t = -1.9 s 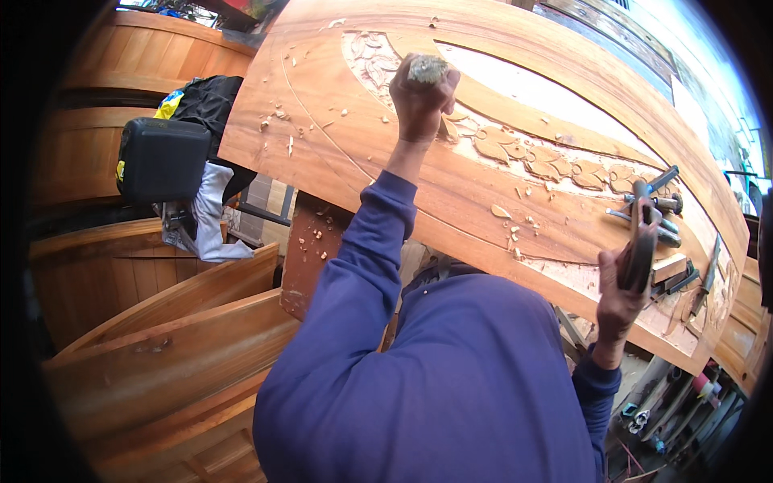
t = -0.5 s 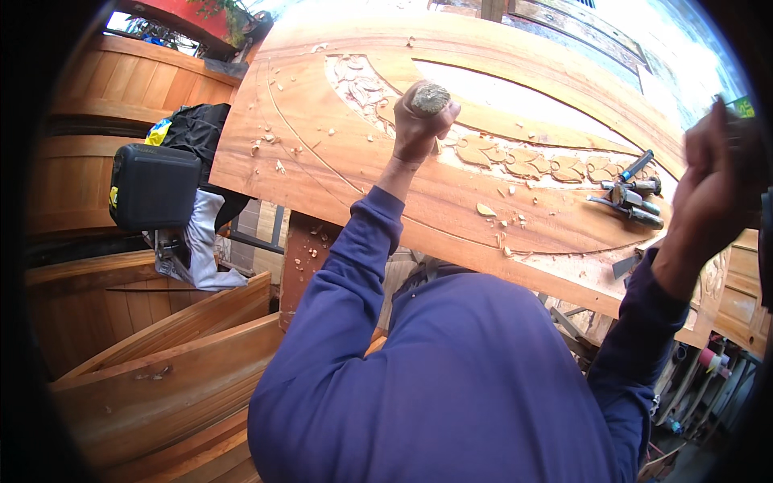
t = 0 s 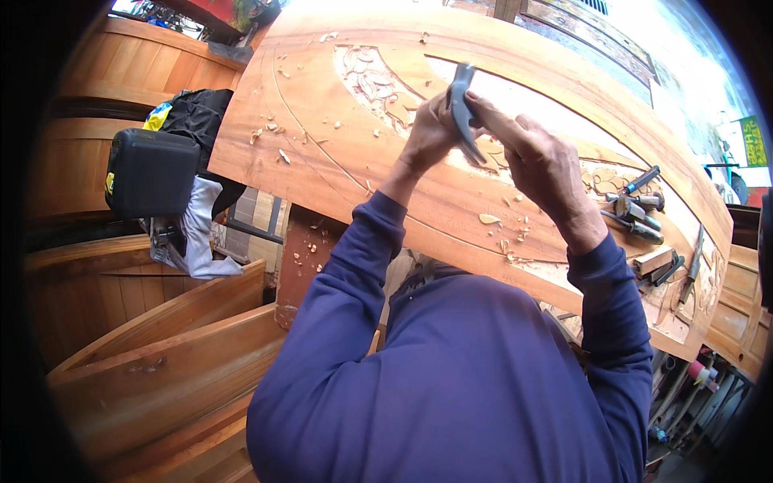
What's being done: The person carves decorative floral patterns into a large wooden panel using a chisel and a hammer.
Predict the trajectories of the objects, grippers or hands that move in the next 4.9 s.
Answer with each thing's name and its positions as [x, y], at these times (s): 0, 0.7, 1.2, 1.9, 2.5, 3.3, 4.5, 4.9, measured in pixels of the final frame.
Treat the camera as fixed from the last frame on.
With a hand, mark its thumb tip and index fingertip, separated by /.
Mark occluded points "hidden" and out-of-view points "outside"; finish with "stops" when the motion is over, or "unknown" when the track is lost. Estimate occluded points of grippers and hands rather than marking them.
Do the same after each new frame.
claw hammer: [481, 116] [638, 140] [563, 203] [570, 244] [573, 246] [692, 46] [662, 25] [485, 53]
wide chisel with wooden handle: [447, 117] [456, 117] [343, 127] [412, 85] [447, 71] [448, 76] [467, 80] [460, 83]
left hand: [480, 128]/[475, 102] [483, 127]/[474, 113] [339, 105]/[340, 111] [418, 52]/[430, 53] [460, 38]/[468, 48] [468, 66]/[461, 60] [489, 72]/[479, 67] [471, 70]/[470, 63]
right hand: [513, 138]/[486, 92] [566, 122]/[573, 73] [549, 220]/[570, 182] [550, 263]/[572, 237] [550, 262]/[574, 238] [628, 11]/[642, 8] [623, 14]/outside [515, 78]/[488, 31]

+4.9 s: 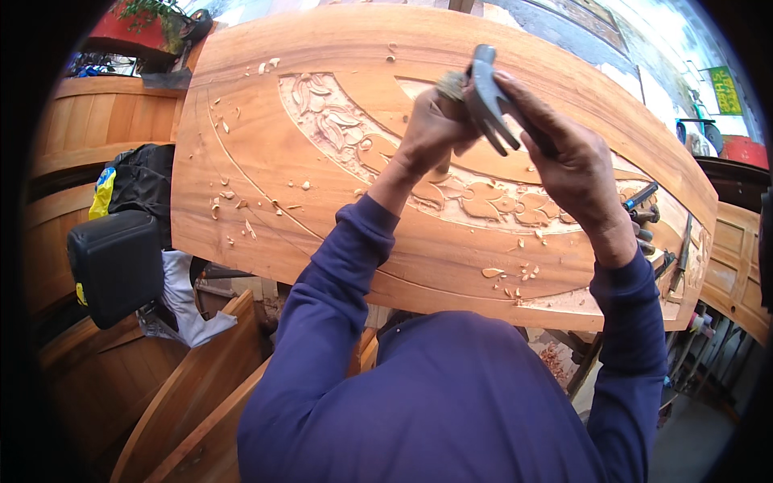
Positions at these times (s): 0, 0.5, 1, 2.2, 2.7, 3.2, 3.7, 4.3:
claw hammer: [501, 103] [662, 127] hidden [545, 246] [579, 285] [592, 312] [605, 308] [582, 274]
wide chisel with wooden handle: [449, 115] [453, 111] [464, 109] [341, 184] [577, 162] [591, 204] stops
narrow chisel with wooden handle: [645, 216] [645, 216] [645, 216] [645, 216] [645, 216] [670, 223] [700, 233] [347, 164]
left hand: [472, 111]/[468, 98] [494, 102]/[481, 112] [496, 108]/[485, 115] [335, 163]/[326, 164] [584, 171]/[578, 137] [647, 220]/[654, 215] [690, 246]/[707, 214] [377, 129]/[359, 138]
right hand: [535, 131]/[513, 79] [623, 150]/[656, 106] [665, 93]/[669, 67] [536, 272]/[546, 236] [564, 303]/[586, 274] [575, 322]/[599, 304] [585, 318]/[610, 295] [559, 297]/[583, 265]

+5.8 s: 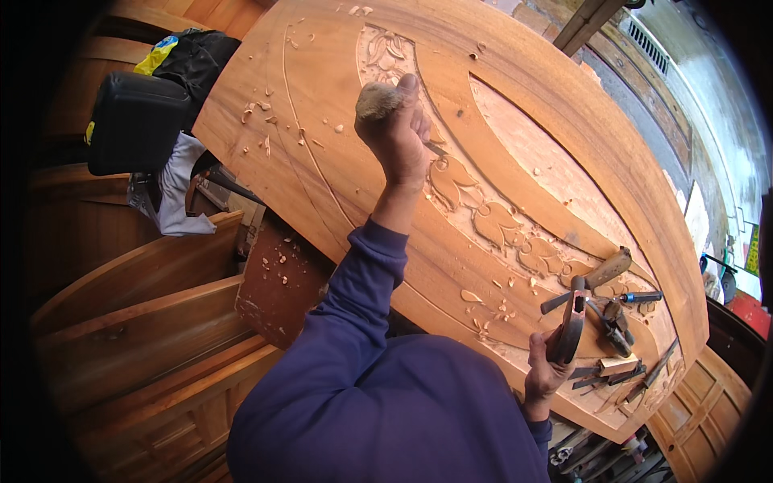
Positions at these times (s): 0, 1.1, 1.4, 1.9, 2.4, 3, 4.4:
claw hammer: [569, 324] [524, 145] [592, 180] [510, 89] [557, 153] [473, 111] [581, 148]
narrow chisel with wooden handle: [394, 115] [390, 130] [412, 118] [438, 115] [430, 122] [432, 127] [444, 106]
left hand: [410, 77]/[399, 105] [403, 92]/[404, 114] [451, 94]/[434, 116] [479, 104]/[473, 104] [463, 99]/[440, 116] [479, 116]/[469, 120] [481, 98]/[451, 109]
right hand: [538, 336]/[556, 323] [541, 182]/[535, 134] [585, 208]/[612, 167] [554, 140]/[545, 80] [566, 183]/[573, 139] [523, 149]/[478, 99] [575, 181]/[601, 127]

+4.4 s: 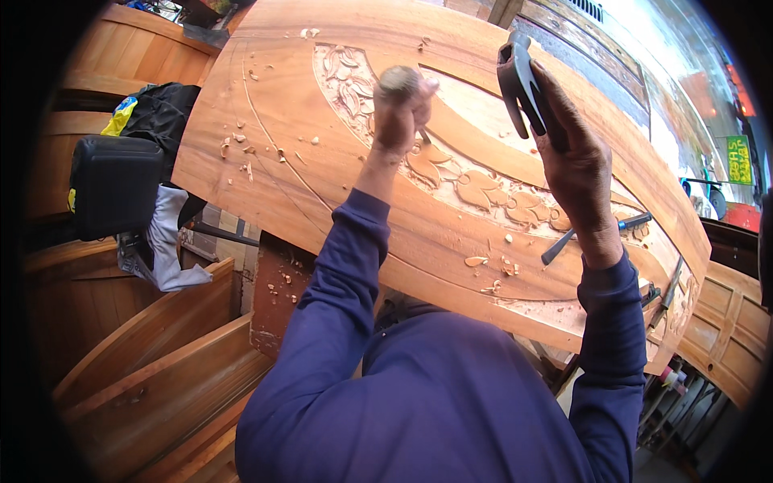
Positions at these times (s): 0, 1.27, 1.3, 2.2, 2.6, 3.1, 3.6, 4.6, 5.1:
claw hammer: [529, 94] [545, 217] [543, 234] [513, 305] [521, 307] [545, 310] [546, 305] [536, 306] [594, 285]
narrow chisel with wooden handle: [405, 97] [381, 96] [380, 97] [401, 181] [420, 201] [407, 163] [419, 146] [426, 125] [444, 128]
left hand: [435, 81]/[412, 97] [400, 70]/[392, 90] [404, 75]/[393, 97] [422, 188]/[412, 148] [445, 213]/[417, 177] [429, 158]/[418, 139] [453, 129]/[411, 97] [443, 90]/[426, 101] [470, 106]/[452, 117]
right hand: [533, 124]/[538, 70] [532, 238]/[554, 200] [528, 256]/[553, 221] [519, 326]/[531, 298] [536, 318]/[542, 305] [534, 319]/[544, 313] [534, 315]/[542, 312] [528, 319]/[539, 311] [570, 293]/[584, 288]

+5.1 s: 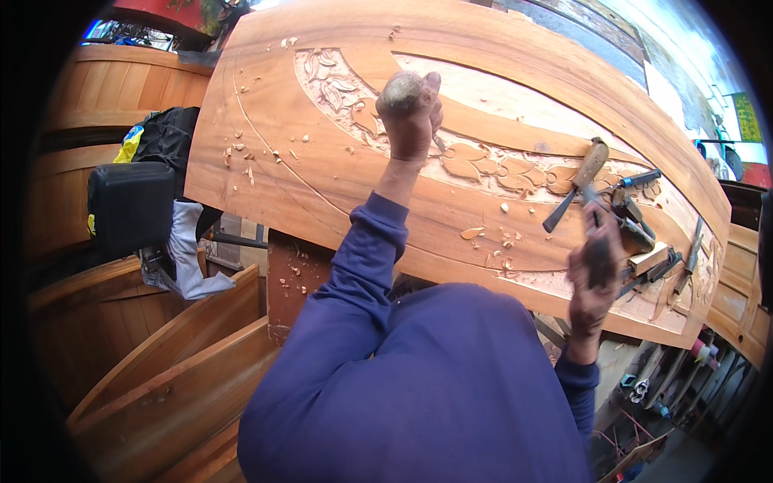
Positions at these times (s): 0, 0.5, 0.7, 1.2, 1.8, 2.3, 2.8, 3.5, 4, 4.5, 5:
claw hammer: [597, 244] [437, 73] [452, 99] [613, 71] [643, 65] [485, 93] [591, 92] [469, 110] [565, 131] [577, 122] [567, 110]
narrow chisel with wooden handle: [411, 104] [428, 106] [429, 107] [402, 117] [427, 109] [457, 81] [433, 104] [428, 109] [425, 103] [439, 102] [425, 96]
left hand: [431, 78]/[418, 92] [462, 99]/[458, 94] [466, 94]/[465, 96] [433, 92]/[420, 112] [466, 103]/[456, 110] [476, 67]/[480, 73] [469, 89]/[450, 103] [463, 112]/[465, 103] [467, 90]/[451, 104] [480, 101]/[458, 109] [456, 87]/[443, 92]
right hand: [572, 255]/[586, 249] [492, 99]/[430, 65] [505, 116]/[457, 81] [585, 107]/[610, 52] [549, 66]/[532, 4] [512, 127]/[483, 76] [572, 130]/[591, 63] [516, 139]/[473, 92] [556, 165]/[572, 109] [558, 168]/[575, 106] [554, 162]/[565, 93]

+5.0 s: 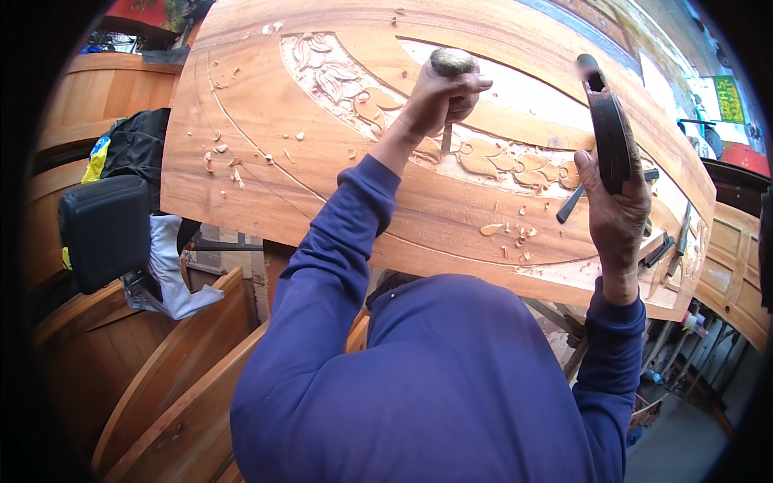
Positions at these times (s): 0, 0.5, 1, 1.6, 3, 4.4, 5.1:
claw hammer: [606, 124] [691, 85] [535, 84] [643, 89] [535, 248] [701, 95] [546, 92]
narrow chisel with wooden handle: [451, 91] [439, 98] [408, 98] [445, 95] [410, 119] [407, 110] [378, 117]
left hand: [485, 83]/[470, 87] [476, 90]/[458, 98] [434, 71]/[419, 89] [484, 88]/[468, 102] [442, 100]/[409, 89] [437, 79]/[415, 89] [372, 75]/[380, 99]
right hand: [585, 170]/[611, 111] [614, 66]/[620, 38] [546, 124]/[539, 66] [611, 116]/[647, 66] [528, 267]/[537, 232] [620, 137]/[647, 93] [554, 124]/[550, 86]

